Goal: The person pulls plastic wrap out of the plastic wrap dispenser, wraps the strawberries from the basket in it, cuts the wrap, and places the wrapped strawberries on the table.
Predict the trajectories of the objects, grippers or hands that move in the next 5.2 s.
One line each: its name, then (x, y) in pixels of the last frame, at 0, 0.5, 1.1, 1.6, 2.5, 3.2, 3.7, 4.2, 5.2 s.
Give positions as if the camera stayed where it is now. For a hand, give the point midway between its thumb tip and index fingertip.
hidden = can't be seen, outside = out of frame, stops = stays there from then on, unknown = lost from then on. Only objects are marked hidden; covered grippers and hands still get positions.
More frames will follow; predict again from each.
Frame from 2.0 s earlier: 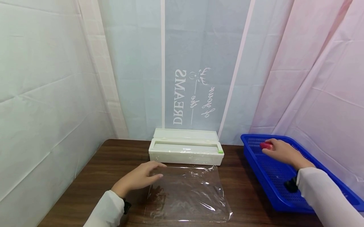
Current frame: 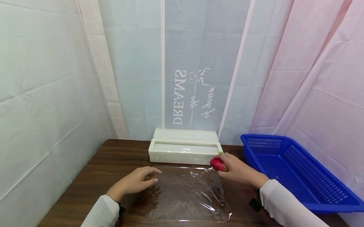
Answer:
red strawberry: (218, 165) (210, 170) (200, 173) (196, 176) (188, 180) (189, 188) (189, 197) (188, 203) (187, 205)
left hand: (161, 179) (164, 180) (169, 179) (176, 178) (186, 183) (187, 191) (187, 200) (185, 208) (179, 206)
right hand: (219, 167) (211, 171) (202, 176) (197, 179) (191, 183) (194, 191) (193, 200) (192, 206) (196, 206)

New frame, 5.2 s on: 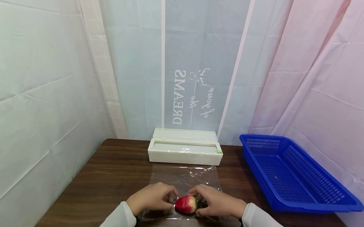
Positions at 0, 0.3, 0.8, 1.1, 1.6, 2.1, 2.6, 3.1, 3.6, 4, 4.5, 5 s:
red strawberry: (186, 204) (186, 204) (186, 204) (186, 204) (186, 204) (186, 204) (187, 202) (187, 198) (187, 196) (186, 194) stops
clear plastic wrap sheet: (185, 191) (185, 191) (185, 191) (185, 192) (185, 191) (186, 189) (186, 187) (185, 185) stops
left hand: (178, 205) (171, 210) (168, 224) (169, 221) (170, 217) (176, 208) (176, 203) (174, 197) (175, 195) (175, 194) (172, 193) (175, 188)
right hand: (195, 206) (202, 210) (209, 225) (209, 224) (208, 220) (204, 211) (202, 204) (201, 196) (200, 193) (200, 191) (201, 192) (204, 182)

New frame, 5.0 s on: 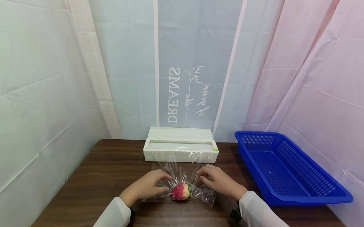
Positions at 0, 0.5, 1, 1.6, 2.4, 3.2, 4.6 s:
red strawberry: (181, 192) (180, 190) (182, 191) (183, 186) (182, 183) (181, 178) (181, 172)
clear plastic wrap sheet: (181, 182) (182, 179) (182, 179) (182, 175) (182, 173) (181, 172) (181, 169)
left hand: (171, 187) (182, 193) (183, 195) (182, 190) (179, 182) (181, 180) (184, 174)
right hand: (200, 180) (184, 192) (184, 193) (185, 186) (183, 180) (186, 177) (185, 176)

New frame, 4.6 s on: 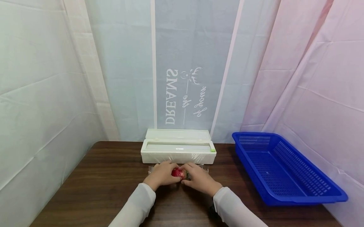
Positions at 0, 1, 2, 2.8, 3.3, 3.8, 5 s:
left hand: (182, 175) (181, 173) (181, 173) (152, 145) (149, 145) (149, 147) (148, 148)
right hand: (183, 177) (183, 171) (183, 170) (182, 171) (182, 170) (183, 169) (211, 151)

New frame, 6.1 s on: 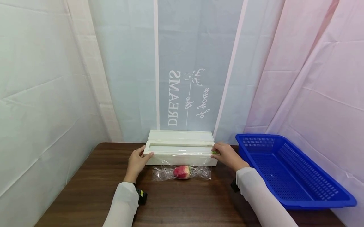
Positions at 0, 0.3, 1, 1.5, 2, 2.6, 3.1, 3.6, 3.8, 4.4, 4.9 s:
green slide cutter of the wrap dispenser: (214, 152) (213, 153) (212, 151) (208, 151) (206, 151) (206, 152) (206, 152) (206, 152) (206, 152) (205, 152) (203, 152)
right hand: (215, 156) (215, 157) (214, 156) (212, 156) (211, 155) (208, 153) stops

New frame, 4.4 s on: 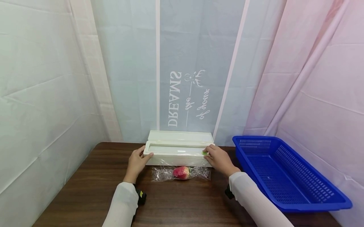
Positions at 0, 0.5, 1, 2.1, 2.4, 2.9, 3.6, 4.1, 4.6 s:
green slide cutter of the wrap dispenser: (205, 153) (202, 152) (201, 152) (197, 153) (196, 153) (196, 153) (196, 153) (193, 152) (191, 152)
right hand: (207, 156) (206, 156) (205, 156) (202, 153) (200, 152) (198, 155) (198, 156) (196, 156) (195, 155)

